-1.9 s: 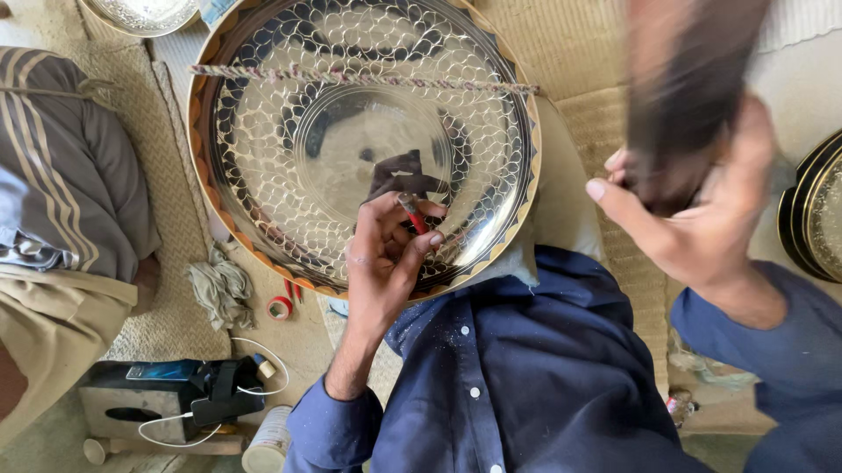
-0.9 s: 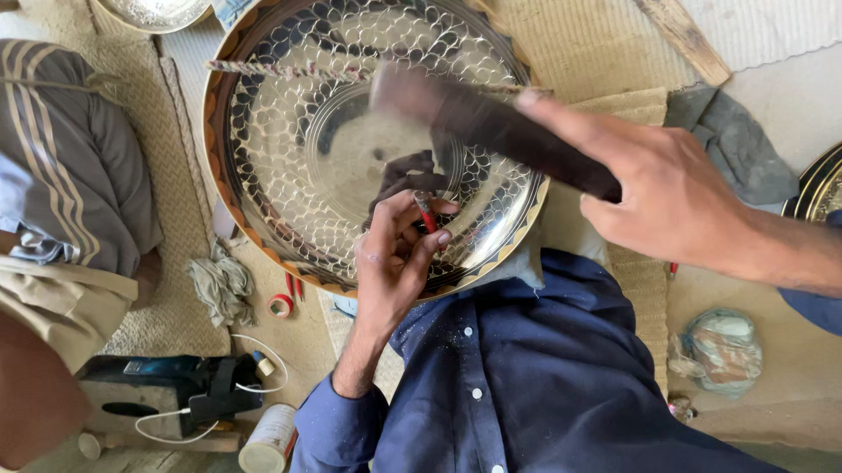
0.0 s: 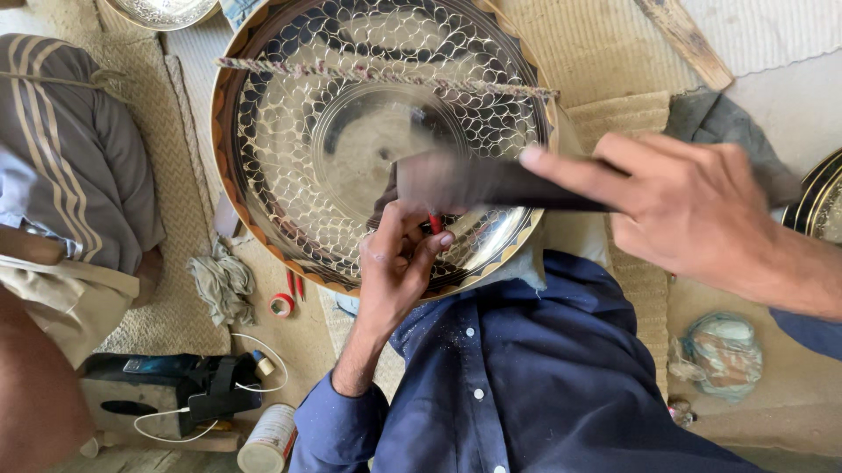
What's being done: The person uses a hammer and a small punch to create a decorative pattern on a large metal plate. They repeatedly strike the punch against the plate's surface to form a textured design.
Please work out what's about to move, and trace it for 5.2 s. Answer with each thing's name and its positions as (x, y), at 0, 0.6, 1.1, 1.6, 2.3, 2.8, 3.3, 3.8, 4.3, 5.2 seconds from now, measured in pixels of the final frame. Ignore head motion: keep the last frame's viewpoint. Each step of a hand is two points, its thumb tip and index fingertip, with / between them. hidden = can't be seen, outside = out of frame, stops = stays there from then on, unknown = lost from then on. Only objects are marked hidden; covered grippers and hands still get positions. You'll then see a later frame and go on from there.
dark wooden mallet: (559, 184) (552, 156) (630, 162) (561, 155) (592, 107) (604, 99) (544, 181) (581, 189) (578, 209) (566, 206)
small metal punch with red grip: (434, 221) (418, 210) (446, 213) (454, 211) (459, 210) (455, 217) stops
left hand: (446, 232)/(431, 202) (437, 230)/(421, 194) (450, 234)/(445, 194) (456, 233)/(454, 197) (458, 236)/(450, 192) (454, 236)/(454, 193) (454, 240)/(458, 203) (456, 240)/(460, 199) stops
right hand: (615, 197)/(552, 139) (590, 209)/(588, 128) (618, 214)/(703, 147) (596, 219)/(578, 142) (588, 208)/(582, 122) (586, 199)/(588, 122) (592, 208)/(564, 142) (627, 221)/(591, 163) (616, 235)/(609, 160) (600, 223)/(607, 150)

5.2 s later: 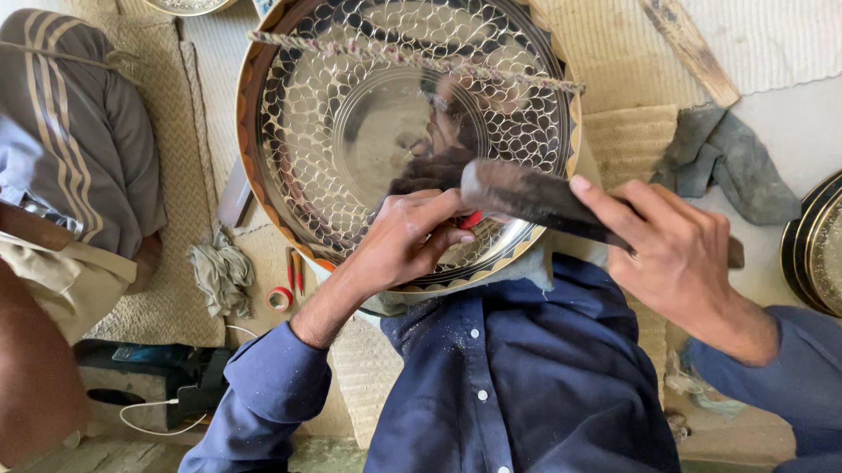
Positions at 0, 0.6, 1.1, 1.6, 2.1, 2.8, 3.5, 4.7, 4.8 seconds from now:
dark wooden mallet: (579, 210) (664, 222) (650, 191) (560, 197) (560, 190) (551, 181) (570, 192) (732, 137) (786, 160)
small metal punch with red grip: (472, 218) (431, 182) (454, 202) (459, 206) (463, 200) (461, 201) (458, 208) (463, 199) (463, 197)
left hand: (470, 235)/(483, 196) (440, 207)/(432, 161) (456, 223)/(461, 178) (459, 224)/(474, 183) (458, 223)/(469, 182) (457, 221)/(468, 178) (459, 222)/(466, 183) (466, 221)/(464, 178) (466, 219)/(463, 176)
right hand: (610, 229)/(624, 157) (573, 231)/(610, 206) (587, 247)/(639, 218) (610, 232)/(615, 188) (604, 230)/(598, 161) (606, 221)/(586, 152) (603, 207)/(594, 137) (645, 218)/(711, 171) (672, 212)/(722, 171)

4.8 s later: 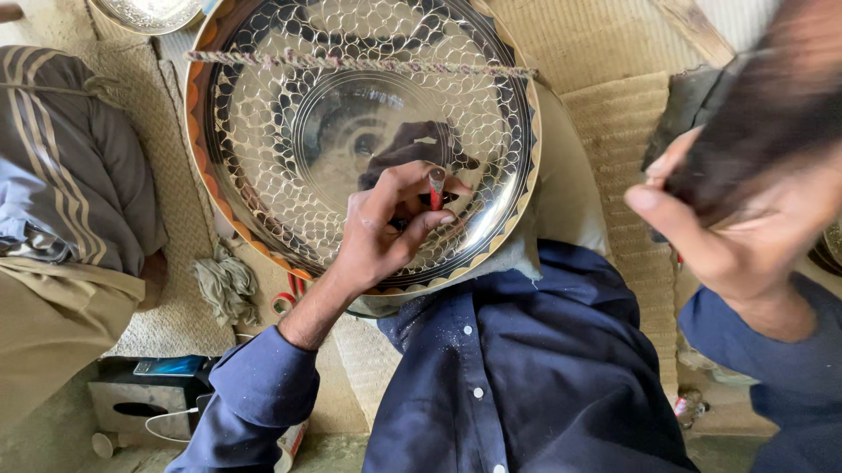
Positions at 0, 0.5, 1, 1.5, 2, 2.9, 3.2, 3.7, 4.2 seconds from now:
dark wooden mallet: (763, 118) (547, 163) (521, 150) (554, 87) (564, 156) (595, 167) (572, 149) (557, 75) (520, 113)
small metal punch with red grip: (435, 193) (439, 197) (441, 192) (441, 189) (440, 196) (439, 198) (417, 179) stops
left hand: (443, 215)/(432, 171) (443, 213)/(438, 167) (442, 214)/(435, 182) (442, 210)/(438, 164) (446, 210)/(442, 172) (441, 206)/(440, 166) (429, 196)/(412, 160) (428, 197)/(407, 158) (435, 199)/(415, 161)
right hand: (648, 186)/(695, 138) (583, 172)/(563, 104) (611, 156)/(531, 132) (584, 166)/(556, 88) (605, 165)/(564, 96) (636, 175)/(577, 118) (636, 157)/(573, 106) (591, 148)/(576, 53) (604, 144)/(528, 78)

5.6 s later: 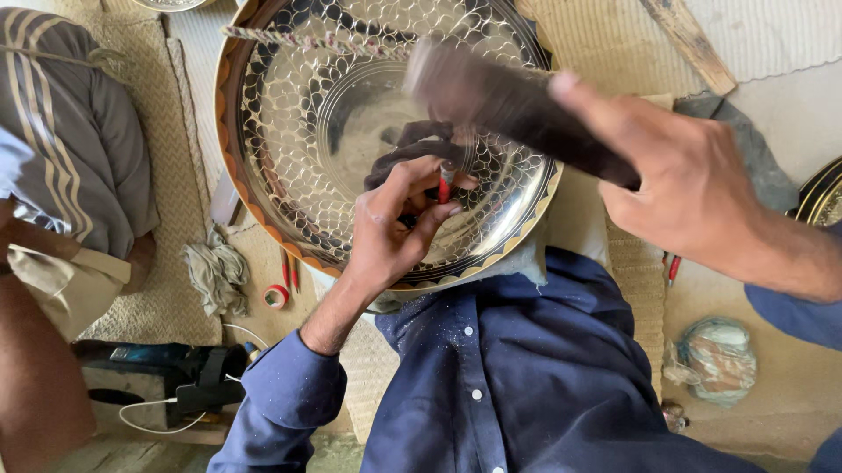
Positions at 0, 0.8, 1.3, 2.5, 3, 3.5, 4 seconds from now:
dark wooden mallet: (533, 116) (556, 152) (572, 89) (543, 135) (568, 166) (638, 151) (680, 135)
small metal punch with red grip: (445, 185) (447, 188) (447, 187) (451, 186) (449, 194) (436, 168) (452, 178)
left hand: (450, 203)/(440, 169) (453, 205)/(447, 166) (453, 204)/(447, 163) (451, 206)/(452, 169) (446, 208)/(452, 166) (448, 193)/(433, 145) (459, 199)/(449, 154)
right hand: (609, 165)/(549, 106) (610, 161)/(557, 106) (594, 171)/(574, 88) (596, 182)/(573, 112) (606, 182)/(591, 100) (572, 205)/(617, 151) (609, 218)/(673, 160)

